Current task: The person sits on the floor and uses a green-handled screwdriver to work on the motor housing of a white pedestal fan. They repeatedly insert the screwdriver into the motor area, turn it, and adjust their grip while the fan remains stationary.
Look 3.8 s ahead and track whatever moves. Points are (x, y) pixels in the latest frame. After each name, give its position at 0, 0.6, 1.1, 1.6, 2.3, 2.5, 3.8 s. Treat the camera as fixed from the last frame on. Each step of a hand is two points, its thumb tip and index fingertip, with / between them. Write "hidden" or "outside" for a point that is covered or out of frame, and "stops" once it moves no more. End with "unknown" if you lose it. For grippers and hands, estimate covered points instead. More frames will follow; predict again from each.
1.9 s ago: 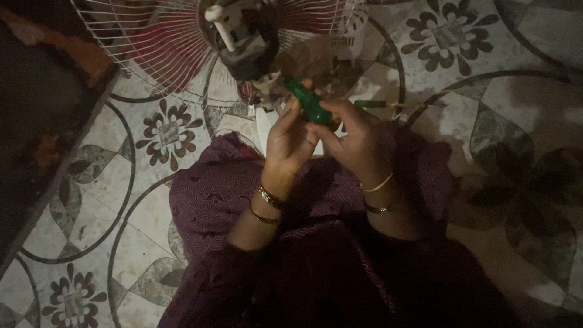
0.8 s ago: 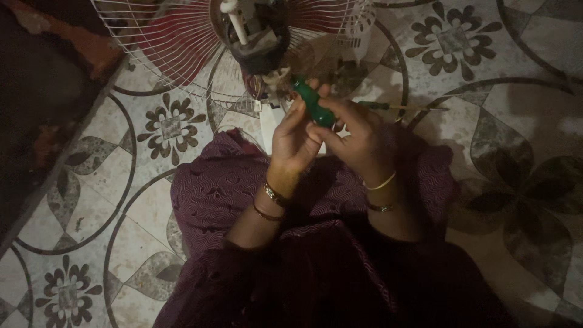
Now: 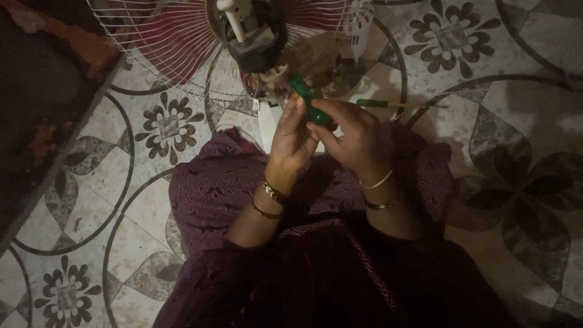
left hand: (299, 96)/(307, 88) (302, 109)/(311, 91) (305, 104)/(311, 89) (300, 100)/(313, 86) (302, 99)/(318, 88) (299, 106)/(314, 87) (293, 104)/(309, 87)
right hand: (308, 125)/(314, 100) (310, 118)/(319, 91) (309, 123)/(319, 90) (306, 125)/(318, 83) (305, 130)/(315, 94) stops

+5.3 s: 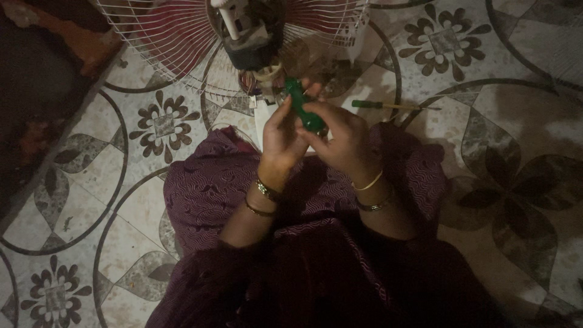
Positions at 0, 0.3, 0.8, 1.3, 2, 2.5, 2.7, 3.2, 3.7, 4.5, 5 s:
large green-handled screwdriver: (299, 99) (301, 98) (304, 95) (306, 97) (311, 99) (312, 86) (311, 86) (305, 94) (305, 90) (305, 91) (328, 55)
left hand: (286, 102)/(303, 88) (289, 94)/(299, 86) (291, 101)/(301, 83) (294, 105)/(297, 90) (306, 98)/(309, 92) (305, 90)/(312, 81) (301, 89)/(311, 74) (297, 91)/(306, 68) (297, 96)/(302, 69) (298, 94)/(304, 75) (306, 116)/(294, 93)
right hand: (297, 129)/(306, 105) (297, 126)/(306, 102) (301, 125)/(319, 96) (301, 126)/(319, 100) (311, 129)/(312, 107) (324, 114)/(319, 93) (316, 114)/(325, 86) (303, 123)/(319, 96) (305, 114)/(319, 90) (304, 112)/(314, 87) (315, 47)/(323, 45)

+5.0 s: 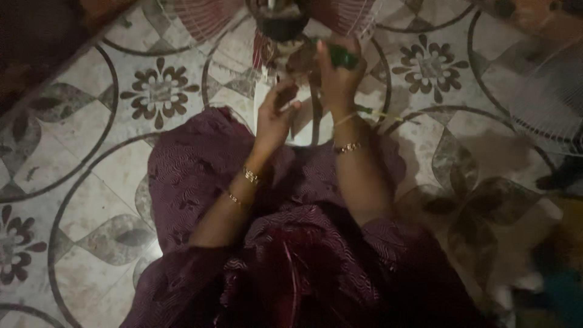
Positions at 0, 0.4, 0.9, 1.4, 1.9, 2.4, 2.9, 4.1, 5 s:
large green-handled screwdriver: (332, 52) (338, 60) (336, 79) (398, 58) (380, 49) (369, 47) (370, 28) (396, 67) (363, 56)
white fan with red blades: (279, 15) (286, 19) (270, 25) (284, 31) (278, 31) (277, 37) (275, 37) (259, 46) (254, 45)
left hand: (301, 105)/(293, 82) (297, 97)/(283, 88) (268, 107)/(260, 97) (272, 118)/(254, 106) (270, 124)/(252, 106) (271, 126)/(251, 110) (270, 126)/(248, 108) (247, 122)/(250, 103) (244, 120)/(238, 101)
right hand: (322, 42)/(329, 42) (330, 51)/(336, 52) (327, 70)/(336, 70) (397, 56)/(413, 42) (367, 64)/(395, 43) (355, 53)/(381, 37) (371, 45)/(412, 15) (395, 89)/(432, 75) (357, 72)/(387, 56)

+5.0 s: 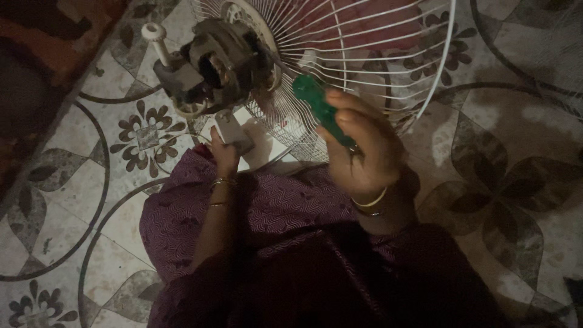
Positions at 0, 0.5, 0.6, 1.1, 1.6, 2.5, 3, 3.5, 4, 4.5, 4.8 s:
large green-handled screwdriver: (318, 103) (305, 97) (298, 99) (324, 98) (298, 97) (314, 95) (304, 104) (283, 125) (273, 123) (273, 112) (281, 103)
left hand: (235, 144)/(224, 126) (235, 143)/(225, 123) (233, 141)/(223, 121) (236, 141)/(227, 125) (233, 142)/(225, 124) (236, 143)/(207, 132) (306, 128)/(291, 103) (294, 121)/(275, 97) (286, 145)/(275, 133) (291, 157)/(271, 127) (284, 140)/(282, 107)
right hand: (318, 116)/(344, 104) (302, 113)/(321, 98) (297, 118)/(313, 104) (329, 115)/(347, 100) (298, 120)/(311, 109) (312, 112)/(334, 93) (310, 132)/(319, 105) (268, 153)/(282, 118) (282, 173)/(277, 152) (278, 150)/(287, 124) (278, 138)/(289, 112)

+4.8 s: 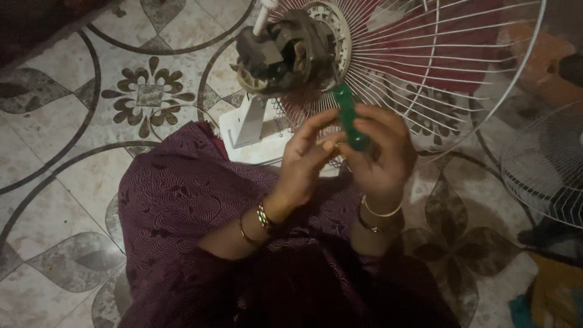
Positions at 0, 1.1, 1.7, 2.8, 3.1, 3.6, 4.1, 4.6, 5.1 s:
large green-handled screwdriver: (347, 109) (377, 110) (362, 115) (359, 116) (357, 111) (358, 113) (359, 116) (359, 119) (350, 118)
left hand: (334, 143)/(336, 113) (340, 157)/(337, 108) (354, 176)/(344, 114) (369, 196)/(359, 146) (371, 196)/(354, 141) (364, 194)/(357, 150) (366, 194)/(355, 145) (364, 190)/(356, 144) (356, 187)/(351, 148)
right hand: (336, 139)/(361, 119) (371, 125)/(400, 107) (353, 142)/(389, 115) (356, 144)/(380, 121) (357, 148)/(380, 123) (359, 149)/(375, 126) (356, 148)/(377, 126) (349, 146)/(378, 127) (343, 144)/(372, 133)

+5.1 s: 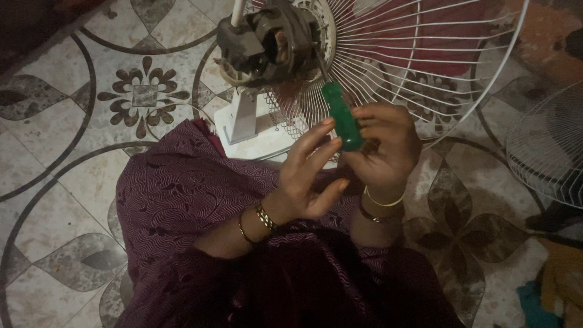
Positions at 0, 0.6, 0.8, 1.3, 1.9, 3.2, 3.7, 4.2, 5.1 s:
large green-handled screwdriver: (338, 108) (328, 109) (326, 110) (329, 106) (335, 103) (335, 97) stops
left hand: (346, 179)/(339, 138) (345, 169)/(331, 131) (353, 175)/(336, 129) (360, 193)/(332, 128) (288, 133)/(283, 113) (234, 84)/(236, 77) (233, 83)/(235, 78) (243, 85)/(233, 74) (279, 119)/(257, 102)
right hand: (332, 135)/(359, 123) (340, 139)/(348, 130) (339, 143)/(349, 124) (342, 146)/(345, 126) (325, 140)/(352, 120) (326, 136)/(354, 115) (325, 135)/(355, 117) (326, 139)/(355, 118) (328, 131)/(360, 113)

